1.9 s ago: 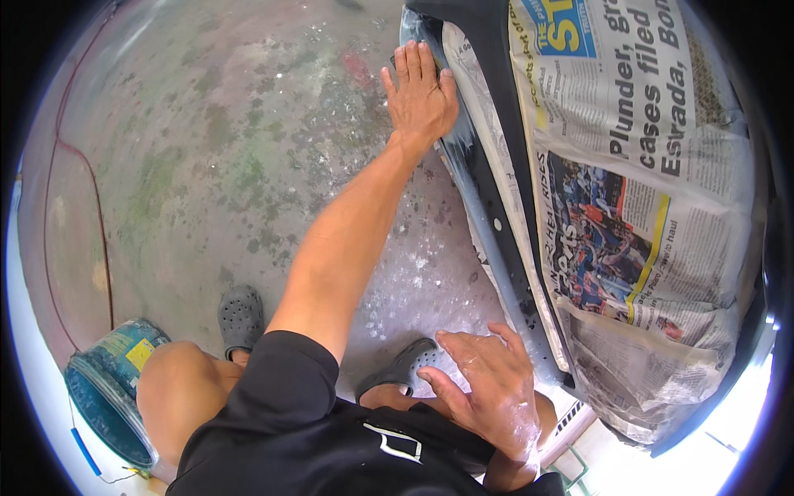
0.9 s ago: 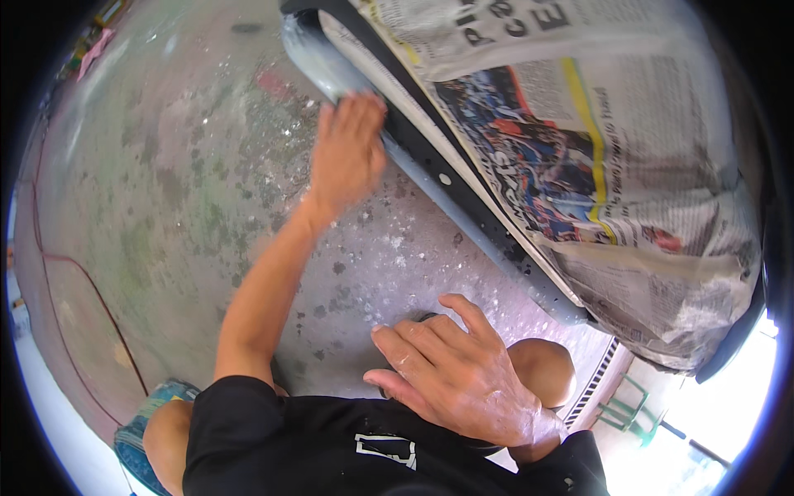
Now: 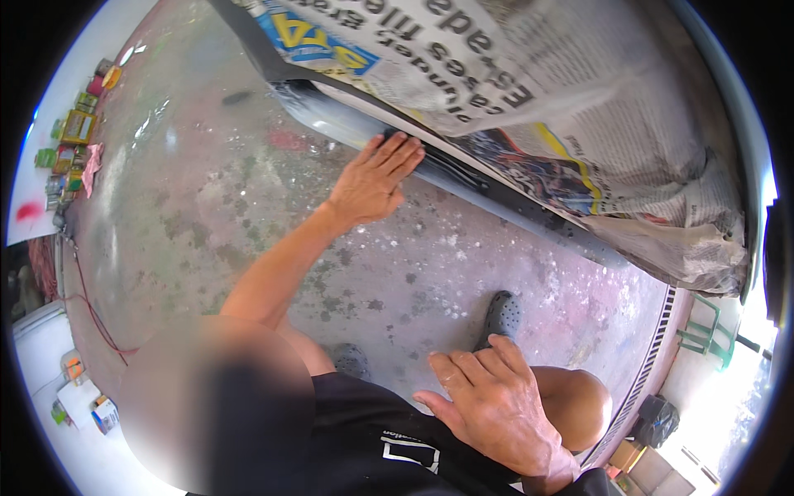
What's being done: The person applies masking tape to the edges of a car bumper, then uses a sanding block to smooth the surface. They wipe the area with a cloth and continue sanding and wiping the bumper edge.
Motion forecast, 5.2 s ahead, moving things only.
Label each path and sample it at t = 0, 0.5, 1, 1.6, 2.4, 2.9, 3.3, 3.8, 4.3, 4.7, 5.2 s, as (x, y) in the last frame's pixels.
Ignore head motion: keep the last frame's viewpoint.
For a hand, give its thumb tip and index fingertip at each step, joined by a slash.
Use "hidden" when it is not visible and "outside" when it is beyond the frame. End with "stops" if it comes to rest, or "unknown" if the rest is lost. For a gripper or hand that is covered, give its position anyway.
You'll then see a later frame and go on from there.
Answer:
folded sandpaper pad: (393, 136) (360, 123) (300, 92) (336, 117) (458, 179) (571, 232) (612, 257) (598, 255) (459, 189) (588, 255) (620, 253)
left hand: (392, 180)/(420, 148) (353, 153)/(381, 125) (333, 107)/(314, 80) (361, 136)/(346, 103) (450, 204)/(471, 172) (559, 253)/(580, 227) (606, 269)/(622, 244) (582, 266)/(608, 245) (445, 206)/(479, 182) (575, 262)/(603, 246) (604, 261)/(627, 254)
right hand: (424, 400)/(439, 365) (397, 401)/(408, 364) (403, 400)/(414, 363) (408, 420)/(420, 383) (459, 415)/(474, 391) (525, 437)/(530, 415) (566, 432)/(567, 414) (549, 437)/(546, 427) (523, 453)/(523, 439) (545, 453)/(543, 440) (574, 452)/(571, 438)

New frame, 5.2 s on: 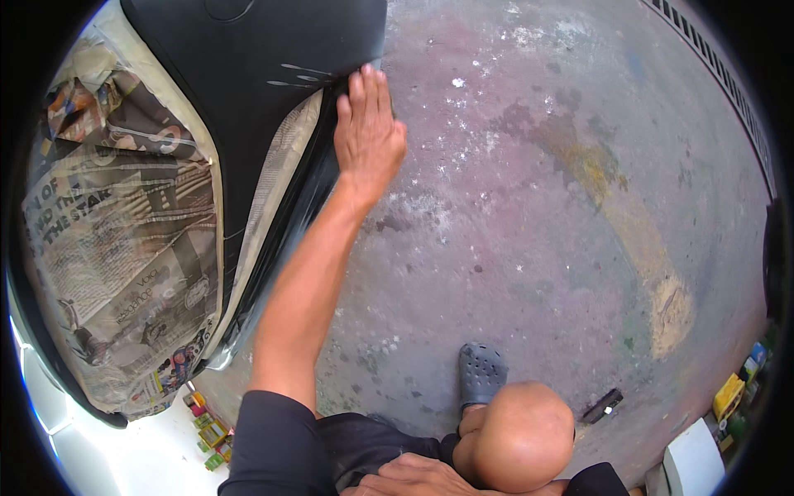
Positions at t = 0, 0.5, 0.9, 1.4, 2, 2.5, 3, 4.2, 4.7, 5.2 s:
folded sandpaper pad: (376, 91) (378, 93) (384, 86) (325, 223) (289, 280) (274, 298) (248, 335) (290, 277) (363, 131) (379, 89)
left hand: (391, 121)/(378, 76) (387, 120)/(383, 74) (392, 116)/(393, 70) (339, 242)/(320, 205) (312, 298)/(282, 278) (303, 314)/(269, 299) (265, 344)/(237, 337) (307, 290)/(278, 266) (379, 143)/(340, 114) (396, 99)/(353, 75)
right hand: outside outside outside outside outside outside/(309, 491) outside/(324, 480) outside outside outside

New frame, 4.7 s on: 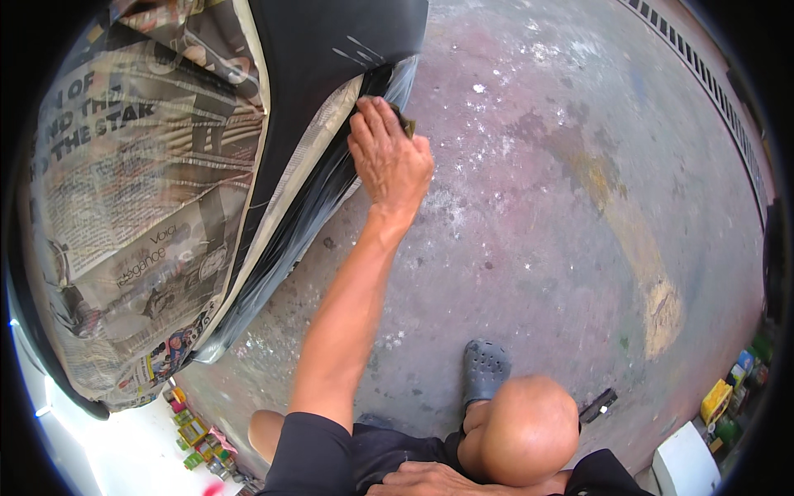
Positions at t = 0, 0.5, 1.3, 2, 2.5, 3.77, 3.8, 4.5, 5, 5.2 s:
folded sandpaper pad: (397, 119) (415, 82) (397, 87) (323, 209) (362, 194) (320, 265) (313, 272) (237, 327) (203, 343) (207, 336)
left hand: (411, 133)/(376, 100) (430, 93)/(392, 65) (417, 101)/(375, 76) (333, 244)/(310, 201) (371, 215)/(350, 171) (342, 280)/(314, 251) (333, 287)/(304, 262) (246, 328)/(227, 328) (207, 338)/(201, 345) (208, 334)/(202, 342)
right hand: outside outside outside outside outside outside outside (340, 451)/(337, 438) (341, 404)/(340, 391) (349, 396)/(350, 382)

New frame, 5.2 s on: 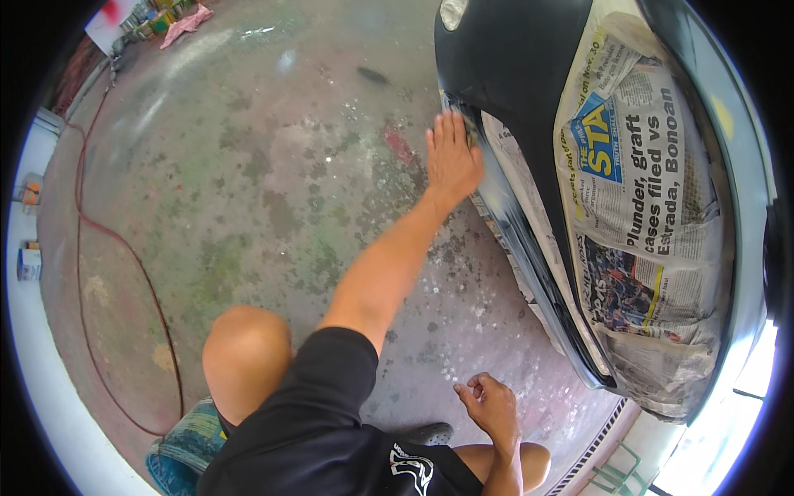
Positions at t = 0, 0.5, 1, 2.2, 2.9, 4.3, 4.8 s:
folded sandpaper pad: (465, 131) (467, 161) (515, 289) (575, 374) (522, 312) hidden hidden
left hand: (472, 141)/(450, 109) (476, 164)/(457, 129) (509, 309)/(531, 283) (569, 383)/(591, 375) (512, 315)/(544, 318) (444, 171)/(481, 170) (449, 209)/(483, 209)
right hand: (458, 389)/(473, 387) (448, 389)/(464, 386) (443, 435)/(461, 423) outside/(500, 485) (481, 490)/(486, 479) outside outside

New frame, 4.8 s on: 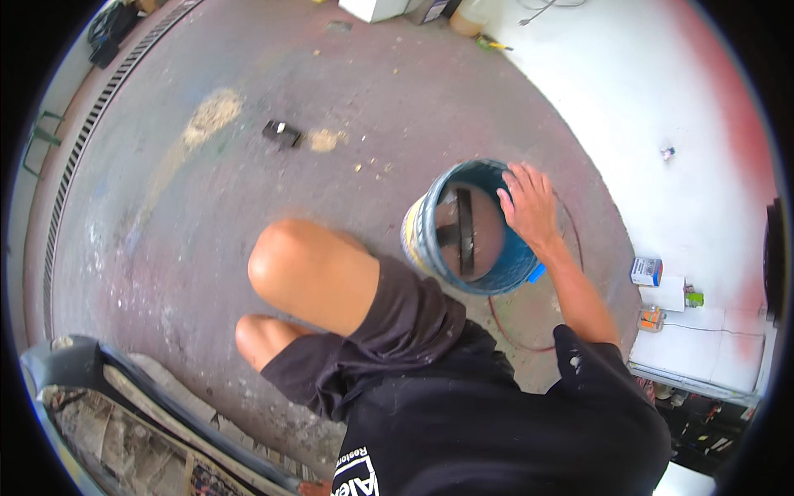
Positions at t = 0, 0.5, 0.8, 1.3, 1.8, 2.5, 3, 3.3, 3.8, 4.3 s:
folded sandpaper pad: hidden hidden hidden (193, 382) (473, 157) (293, 101) (294, 138) stops
yellow-green cloth: hidden hidden hidden hidden (457, 253) (476, 251) (493, 244) (526, 224) (497, 241) hidden
left hand: (305, 453)/(285, 462) (300, 432)/(281, 440) (300, 431)/(281, 441) (186, 390)/(185, 387) (461, 156)/(462, 152) (290, 103)/(286, 97) (345, 117)/(334, 115) (535, 226)/(553, 204) (525, 217)/(516, 194) (510, 197)/(490, 196)
right hand: (498, 195)/(498, 176) (455, 244)/(455, 232) (447, 266)/(451, 259) (434, 259)/(439, 257) (470, 263)/(466, 258) (490, 227)/(502, 248) (512, 231)/(521, 246) (567, 205)/(573, 205) (490, 229)/(482, 216) (465, 215)/(457, 216)

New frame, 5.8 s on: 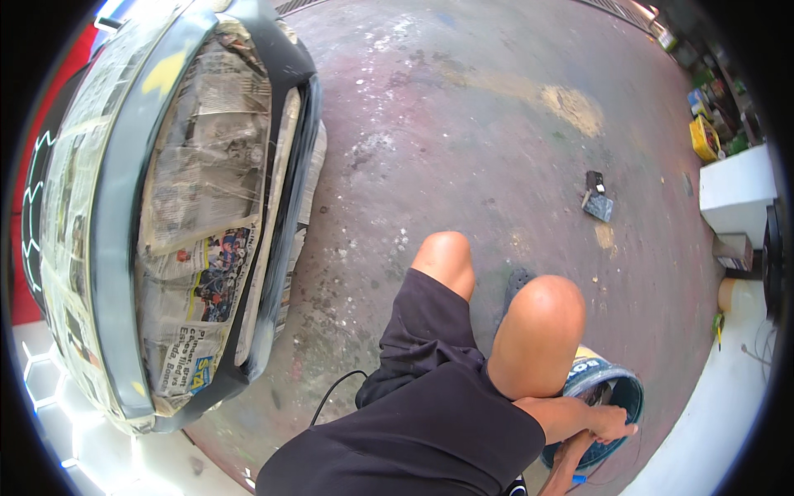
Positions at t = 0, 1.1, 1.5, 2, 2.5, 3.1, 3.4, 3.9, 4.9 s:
yellow-green cloth: hidden (613, 433) (712, 245) (418, 66) (385, 109) (306, 94) (312, 112) (320, 117) (332, 129)
left hand: (634, 423)/(602, 440) (654, 403)/(636, 410) (744, 184)/(716, 169) (414, 80)/(417, 85) (368, 90)/(369, 92) (369, 250)/(368, 250) (373, 258)/(372, 256) (371, 252)/(371, 249) (370, 247)/(370, 242)
right hand: (585, 417)/(584, 416) (608, 421)/(623, 418) (754, 203)/(748, 193) (411, 15)/(426, 21) (393, 89)/(371, 100) (301, 69)/(307, 62) (311, 85)/(316, 80) (313, 87)/(319, 79) (319, 132)/(307, 110)

